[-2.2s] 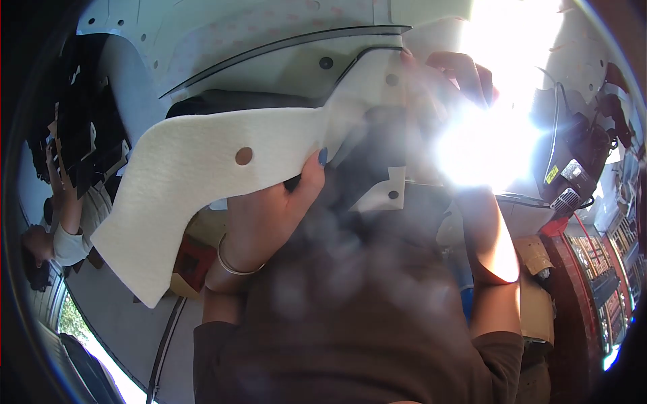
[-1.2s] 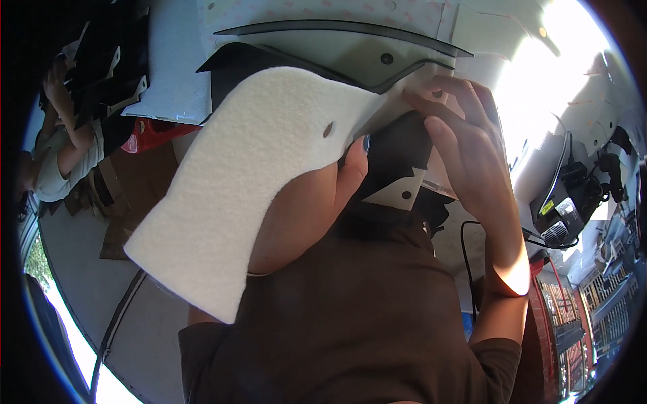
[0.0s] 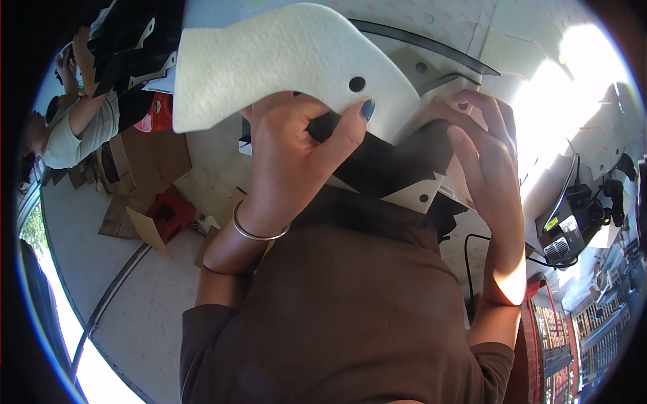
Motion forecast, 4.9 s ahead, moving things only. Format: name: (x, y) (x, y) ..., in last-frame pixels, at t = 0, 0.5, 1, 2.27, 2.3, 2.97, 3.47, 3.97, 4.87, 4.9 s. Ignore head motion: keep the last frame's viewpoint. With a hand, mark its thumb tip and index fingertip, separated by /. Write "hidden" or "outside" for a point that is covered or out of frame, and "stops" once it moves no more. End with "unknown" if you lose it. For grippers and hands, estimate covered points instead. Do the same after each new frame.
white curved felt pad with holes: (346, 73) (320, 99) (325, 94) (326, 143) (324, 136) (310, 93) (308, 105) (354, 134) (318, 93) (318, 94)
left hand: (365, 118)/(336, 124) (346, 126)/(333, 132) (351, 124)/(340, 143) (322, 153)/(281, 86) (318, 151)/(260, 76) (233, 136)/(217, 126) (220, 158)/(230, 139) (211, 201)/(253, 117) (168, 123)/(202, 80) (165, 123)/(201, 79)
right hand: (455, 128)/(446, 108) (454, 132)/(446, 108) (449, 136)/(449, 112) (380, 103)/(384, 93) (384, 102)/(386, 90) (392, 108)/(390, 94) (463, 129)/(463, 102) (377, 161)/(401, 129) (400, 153)/(414, 134) (396, 155)/(414, 135)

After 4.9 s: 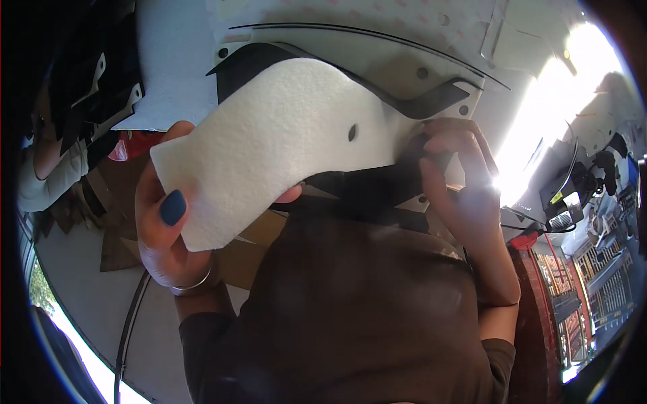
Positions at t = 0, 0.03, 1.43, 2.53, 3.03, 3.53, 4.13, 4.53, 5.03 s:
white curved felt pad with holes: (339, 123) (339, 124) (332, 125) (325, 111) (371, 147) (373, 140) (333, 82) (319, 103) (321, 113)
left hand: (166, 199)/(186, 124) (163, 200)/(184, 124) (159, 165)/(201, 131) (120, 212)/(146, 126) (110, 229)/(94, 128) (397, 185)/(382, 158) (392, 155)/(388, 143) (379, 171)/(373, 148) (366, 201)/(348, 169)
right hand: (419, 164)/(435, 148) (415, 167)/(435, 149) (452, 136)/(434, 124) (489, 143)/(489, 130) (404, 173)/(425, 166) (419, 194)/(437, 151) (461, 133)/(449, 115) (452, 134)/(442, 116) (451, 137)/(432, 113)

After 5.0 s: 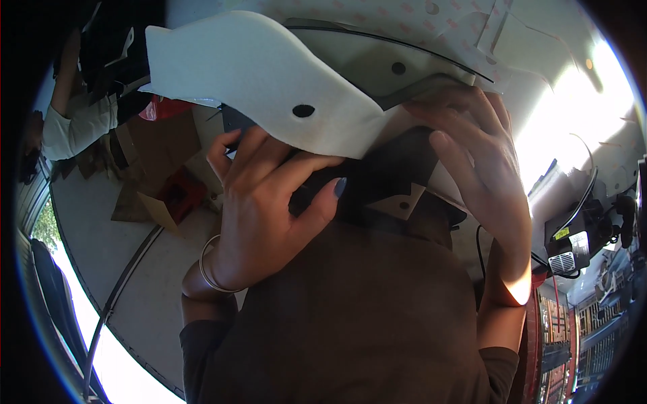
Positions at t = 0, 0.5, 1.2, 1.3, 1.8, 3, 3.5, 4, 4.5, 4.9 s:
white curved felt pad with holes: (298, 97) (302, 94) (291, 110) (292, 121) (283, 113) (289, 95) (289, 95) (285, 89) stops
left hand: (333, 189)/(321, 154) (352, 162)/(348, 172) (318, 162)/(303, 148) (320, 172)/(313, 162) (307, 145)/(295, 141) (212, 94)/(213, 84) (231, 107)/(227, 109) (237, 102)/(229, 104) stops
right hand: (436, 136)/(422, 109) (434, 135)/(422, 109) (421, 145)/(414, 113) (421, 144)/(415, 112) (420, 148)/(418, 114) (332, 90)/(331, 76) (326, 89)/(317, 78) (329, 85)/(314, 77) stops

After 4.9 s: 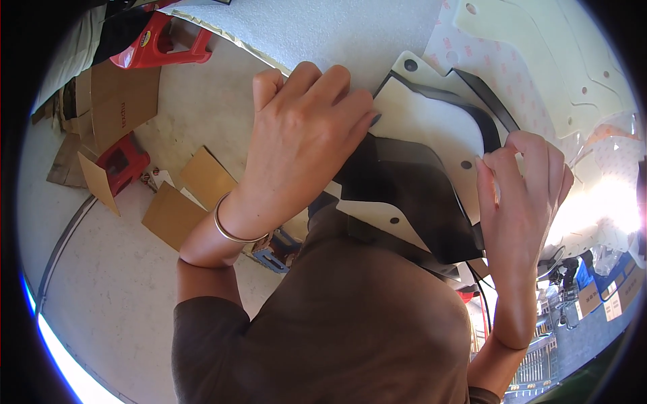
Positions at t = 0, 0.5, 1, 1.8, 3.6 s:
white curved felt pad with holes: (458, 153) (457, 148) (457, 148) (458, 150) (474, 161)
left hand: (358, 116)/(353, 116) (357, 113)/(351, 115) (358, 112)/(347, 110) (379, 208)/(379, 127) (462, 217)/(485, 193)
right hand: (486, 169)/(492, 165) (482, 162)/(491, 161) (483, 167)/(491, 161) (508, 189)/(511, 165) (489, 244)/(506, 219)

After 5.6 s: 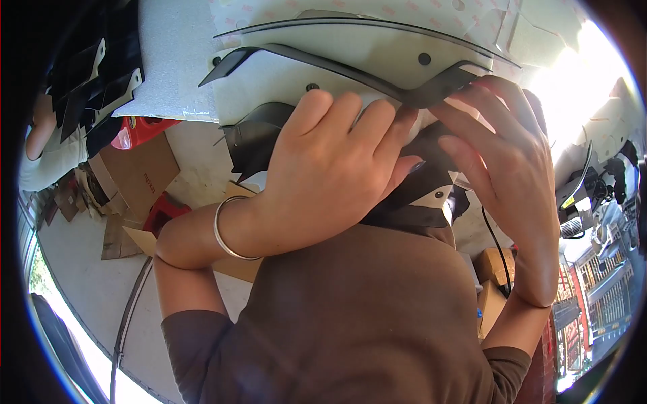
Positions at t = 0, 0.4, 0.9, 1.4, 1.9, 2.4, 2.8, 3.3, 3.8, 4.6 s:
white curved felt pad with holes: (323, 85) (323, 81) (323, 76) (325, 85) (322, 76) (326, 89) (325, 93) (327, 88) (278, 77) (265, 85)
left hand: (392, 159)/(401, 119) (395, 150)/(411, 105) (387, 146)/(397, 105) (366, 156)/(379, 154) (367, 135)/(380, 134) (394, 183)/(394, 131) (384, 198)/(386, 144) (307, 158)/(306, 96) (248, 136)/(255, 101) (263, 130)/(234, 77)
right hand: (454, 139)/(446, 107) (444, 135)/(439, 101) (447, 128)/(441, 99) (500, 112)/(494, 105) (498, 114)/(490, 102) (450, 127)/(431, 108) (428, 153)/(434, 141) (413, 170)/(417, 135) (276, 150)/(296, 86) (247, 133)/(268, 83)

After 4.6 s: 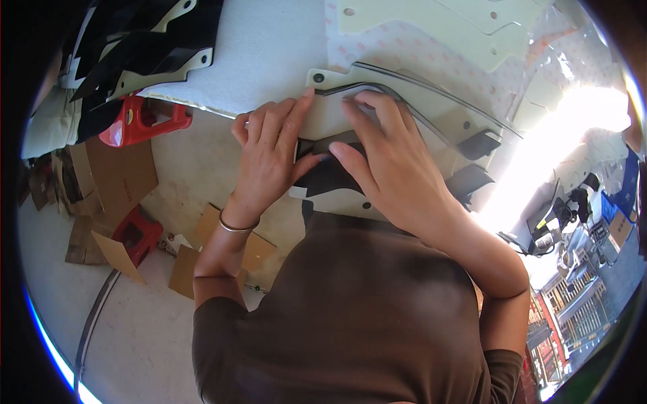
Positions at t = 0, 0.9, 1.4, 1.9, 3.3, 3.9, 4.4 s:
white curved felt pad with holes: (339, 113) (401, 126) stops
left hand: (310, 152)/(312, 96) (287, 147)/(301, 119) (288, 141)/(296, 127) (289, 141)/(296, 128) (410, 196)/(434, 147) (430, 195)/(454, 145) (410, 178)/(432, 152)
right hand: (336, 152)/(355, 113) (462, 176)/(455, 169) (473, 151)/(454, 157) (455, 162)/(466, 161) (476, 162)/(470, 173) (481, 163)/(464, 141) (479, 153)/(450, 135)

